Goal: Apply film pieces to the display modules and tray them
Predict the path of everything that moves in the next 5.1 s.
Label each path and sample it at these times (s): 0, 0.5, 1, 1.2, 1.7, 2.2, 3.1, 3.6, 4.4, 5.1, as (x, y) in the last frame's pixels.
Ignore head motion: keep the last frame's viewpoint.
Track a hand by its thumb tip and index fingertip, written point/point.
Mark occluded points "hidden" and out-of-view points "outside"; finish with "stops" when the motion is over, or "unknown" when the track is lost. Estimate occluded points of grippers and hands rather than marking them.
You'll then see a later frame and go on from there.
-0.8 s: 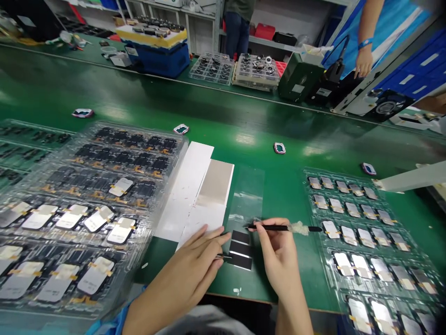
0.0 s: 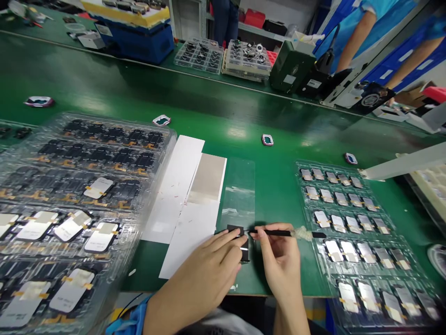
black tweezers with taped end: (286, 233) (300, 237) (292, 244) (300, 252) (306, 268) (293, 257) (290, 260) (289, 262) (291, 260) (272, 256)
silver-backed display module: hidden hidden (223, 239) (229, 233) (229, 233) (226, 225) (225, 227) (225, 227) (223, 234) (125, 191)
black film piece: (236, 230) (254, 232) hidden hidden hidden hidden hidden hidden hidden hidden
left hand: (237, 264)/(247, 249) (234, 252)/(240, 255) (228, 243)/(236, 250) (224, 239)/(235, 259) (232, 234)/(246, 216) (229, 228)/(240, 206) (227, 230)/(237, 201) (227, 229)/(239, 202) (223, 241)/(237, 213) (129, 183)/(134, 185)
right hand: (261, 231)/(265, 229) (278, 230)/(285, 231) (271, 236)/(280, 238) (278, 240)/(287, 245) (267, 246)/(281, 254) (256, 239)/(271, 246) (250, 238)/(264, 243) (250, 241)/(264, 246) (265, 240)/(287, 246) (249, 239)/(264, 249)

